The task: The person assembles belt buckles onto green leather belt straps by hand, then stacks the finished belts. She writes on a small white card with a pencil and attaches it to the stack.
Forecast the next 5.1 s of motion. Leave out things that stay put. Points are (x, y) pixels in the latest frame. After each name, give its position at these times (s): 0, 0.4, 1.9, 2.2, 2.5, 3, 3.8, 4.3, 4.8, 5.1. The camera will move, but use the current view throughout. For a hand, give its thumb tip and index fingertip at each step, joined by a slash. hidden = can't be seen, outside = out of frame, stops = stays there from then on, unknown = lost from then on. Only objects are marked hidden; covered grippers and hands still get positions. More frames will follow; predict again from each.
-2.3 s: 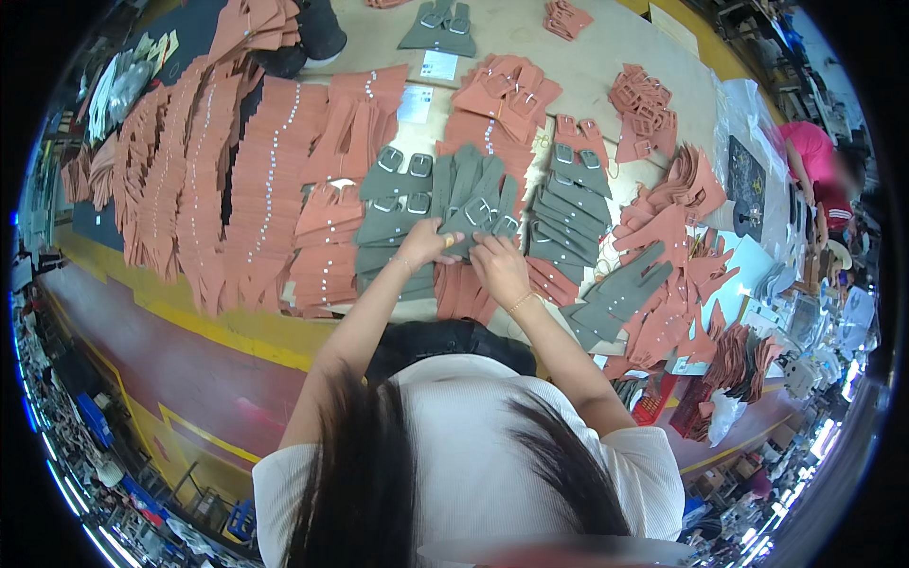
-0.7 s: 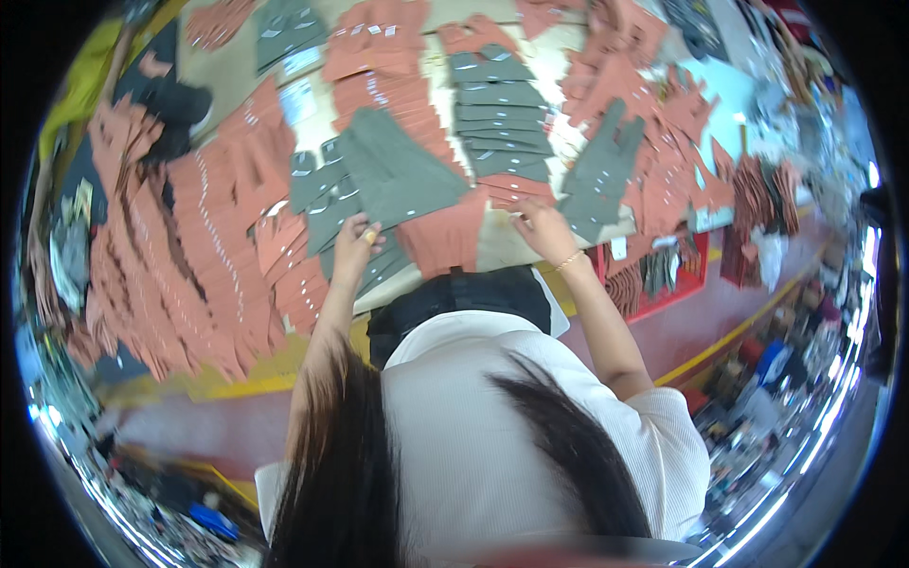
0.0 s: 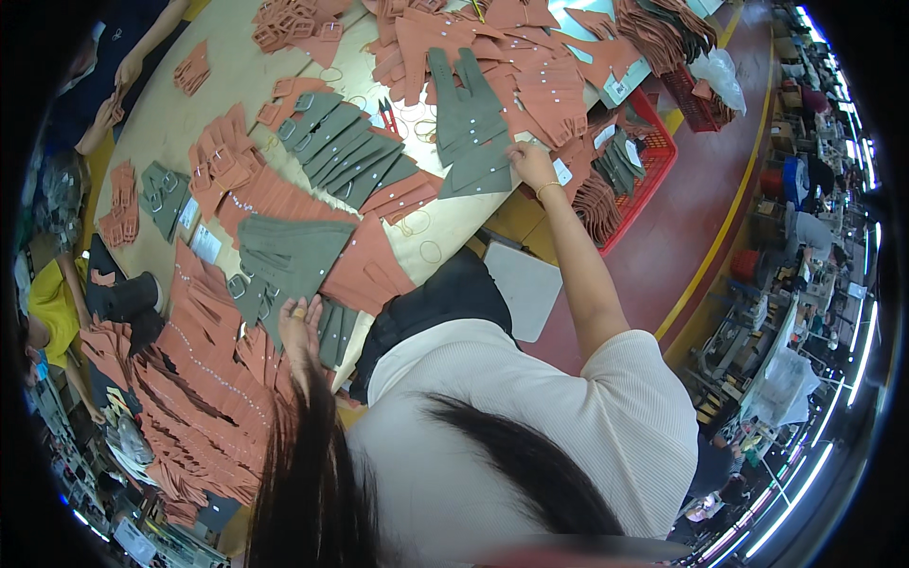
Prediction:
green forked leather piece: (467, 111) (469, 113) (291, 250) (294, 257) (292, 255) (293, 255) (290, 257) (288, 257) (268, 244) (257, 243)
green leather piece with two buckles: hidden hidden hidden hidden hidden hidden (359, 176) (265, 218) (313, 253) (314, 248)
left hand: (300, 301)/(294, 297) (292, 302)/(295, 299) (293, 287)/(304, 279) (297, 284)/(303, 280) (299, 286)/(302, 280) (300, 284)/(302, 279) (300, 282)/(306, 278) (278, 284)/(310, 274) (305, 269)/(313, 272) (311, 272)/(313, 272)
right hand: (512, 152)/(507, 151) (513, 143)/(509, 142) (317, 234)/(315, 219) (329, 243)/(326, 231) (336, 251)/(335, 240) (380, 223)/(380, 220) (357, 174)/(355, 156) (318, 225)/(298, 217) (339, 261)/(335, 258) (272, 298)/(269, 298)

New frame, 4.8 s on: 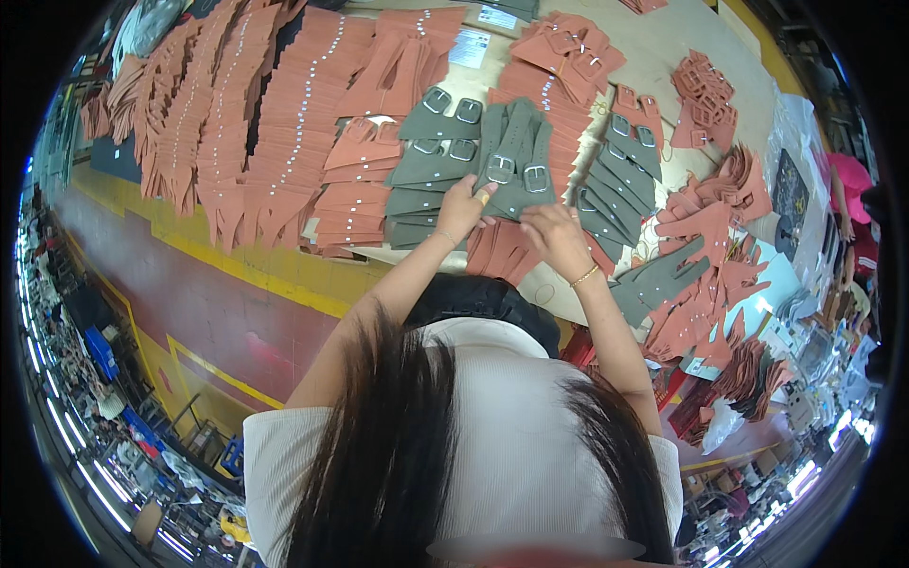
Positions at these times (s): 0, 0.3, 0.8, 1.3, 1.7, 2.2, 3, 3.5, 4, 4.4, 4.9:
green forked leather piece: (517, 139) (519, 128) (522, 135) (530, 126) (518, 133) hidden hidden hidden hidden hidden hidden
green leather piece with two buckles: (438, 162) (438, 162) (426, 162) (403, 159) (517, 179) (506, 164) outside stops
left hand: (496, 183)/(483, 185) (494, 191)/(486, 187) (503, 191)/(489, 187) (497, 183)/(489, 184) (479, 162)/(494, 186) (482, 168)/(481, 159) outside (459, 181)/(464, 182) (452, 173)/(446, 172) (448, 165)/(444, 164) (466, 172)/(461, 166)
right hand: (528, 226)/(526, 218) (477, 171)/(473, 165) (441, 183)/(442, 181) (444, 164)/(452, 155) (527, 208)/(526, 200) (560, 194)/(567, 193) (589, 186)/(594, 187) (575, 264)/(580, 257) (573, 309)/(578, 303) (643, 298)/(644, 298) (641, 308)/(632, 311)

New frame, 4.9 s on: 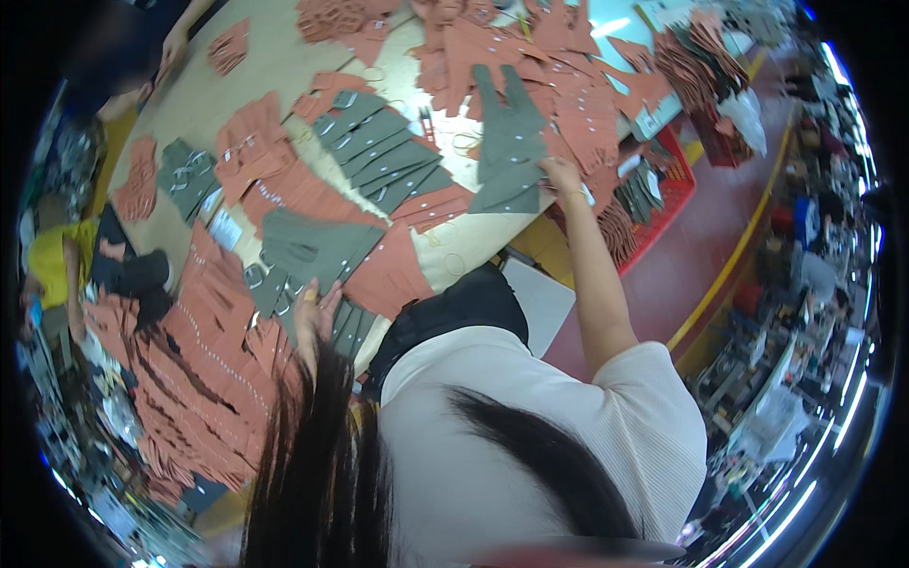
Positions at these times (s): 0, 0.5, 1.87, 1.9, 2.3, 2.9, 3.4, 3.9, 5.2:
green leather piece with two buckles: (345, 116) (345, 116) (317, 140) (305, 146) (328, 256) (335, 245) (348, 229) (343, 233) hidden
green forked leather piece: (511, 139) (333, 254) (301, 258) (299, 260) (267, 253) (275, 254) (288, 238) (285, 240) hidden
green leather piece with two buckles: hidden hidden hidden hidden hidden hidden (350, 318) (321, 339) (216, 251)
left hand: (315, 282)/(314, 279) (315, 282)/(322, 274) (320, 275)/(339, 271) (318, 275)/(339, 271) (318, 270)/(338, 266) (340, 264)/(334, 261) (352, 248)/(345, 253) (344, 248)/(339, 255) (204, 285)/(201, 268)
right hand: (539, 161)/(541, 170) (381, 218)/(406, 210) (346, 138)/(339, 123) (342, 145)/(332, 130) (373, 271)/(356, 259) (311, 321)/(307, 319) (354, 300)/(360, 297) (335, 343)/(336, 338) (344, 200)/(341, 196)

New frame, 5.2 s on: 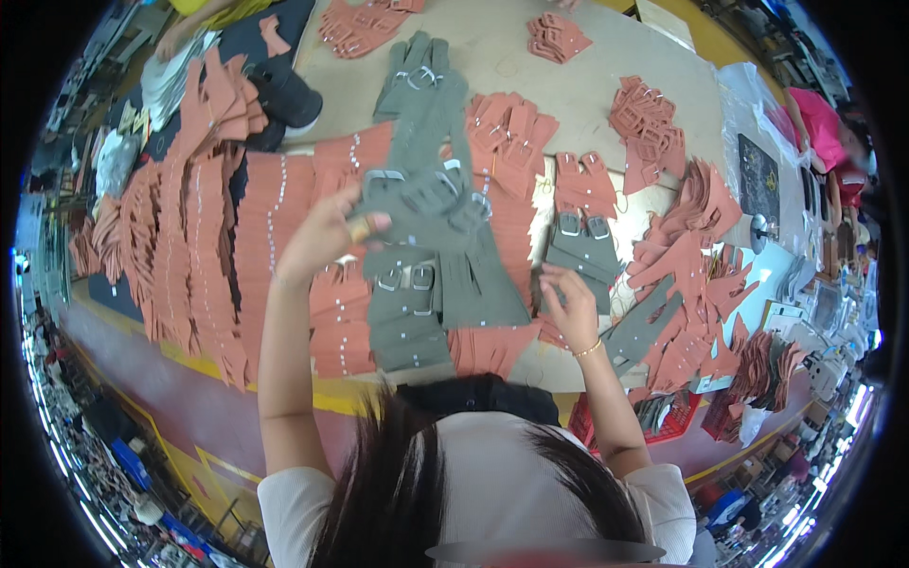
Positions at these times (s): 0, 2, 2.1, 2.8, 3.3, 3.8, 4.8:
green leather piece with two buckles: (430, 206) (418, 84) stops
green forked leather piece: hidden (480, 287) (480, 287) (480, 287) (480, 287) (480, 287) (462, 266)
left hand: (386, 219)/(389, 194) (422, 293)/(420, 289) (422, 292)/(420, 290) (424, 291)/(424, 290) (430, 294)/(426, 293) (431, 295)/(426, 294) (431, 279)/(426, 276)
right hand: (547, 285)/(546, 278) (612, 359)/(610, 356) (616, 358)/(613, 356) (636, 329)/(650, 325) (642, 321)/(647, 321) (636, 329)/(646, 333) unknown

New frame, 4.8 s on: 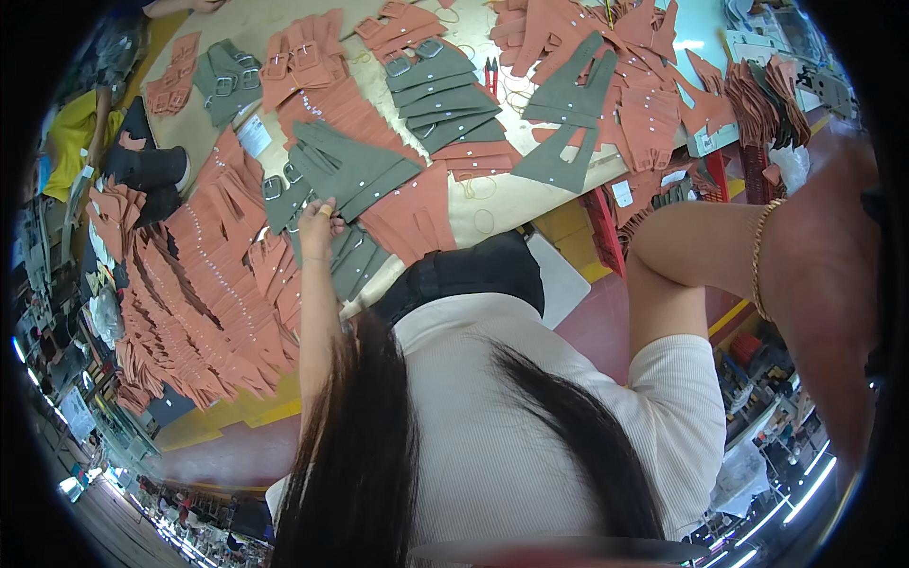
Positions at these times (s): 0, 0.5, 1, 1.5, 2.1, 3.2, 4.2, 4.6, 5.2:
green forked leather piece: (348, 170) (355, 170) (353, 168) (303, 99) (325, 102) stops
green forked leather piece: (571, 91) (571, 91) (571, 91) (571, 91) (571, 91) (572, 90) (351, 176) stops
left hand: (331, 199)/(330, 201) (335, 205)/(334, 206) (335, 200)/(334, 199) (280, 142)/(281, 136) (338, 210)/(339, 208) (328, 210)/(333, 210) (330, 201)/(350, 199) (342, 197)/(352, 203) (347, 202)/(346, 202)

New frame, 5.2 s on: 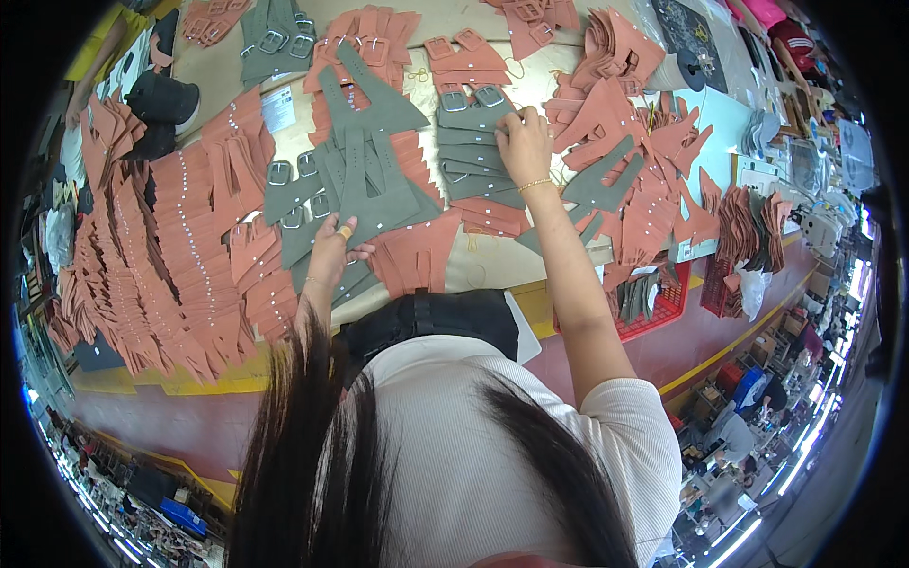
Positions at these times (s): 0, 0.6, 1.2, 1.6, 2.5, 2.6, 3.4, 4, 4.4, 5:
green forked leather piece: (372, 192) (358, 196) (311, 183) (320, 182) (352, 168) (338, 172) hidden hidden hidden hidden
green leather piece with two buckles: (474, 109) (445, 102) (416, 165) (401, 201) hidden hidden hidden hidden hidden hidden
green leather piece with two buckles: (291, 185) (291, 185) (291, 185) (298, 174) (393, 211) (383, 216) (287, 62) (278, 49) stops
left hand: (354, 216)/(348, 213) (352, 219)/(362, 219) (375, 221)/(368, 213) (375, 224)/(374, 219) (370, 218)/(351, 214) (365, 222)/(352, 216) (266, 75)/(254, 74) (315, 157)/(309, 150) (345, 228)/(338, 222) (341, 219)/(332, 215)
right hand: (499, 137)/(501, 125) (468, 131)/(465, 121) (344, 212)/(342, 202) (276, 207)/(274, 196) (374, 249)/(375, 238) (395, 206)/(399, 202) (421, 138)/(422, 134) (467, 162)/(467, 155) (501, 253)/(505, 237) (568, 252)/(571, 251)

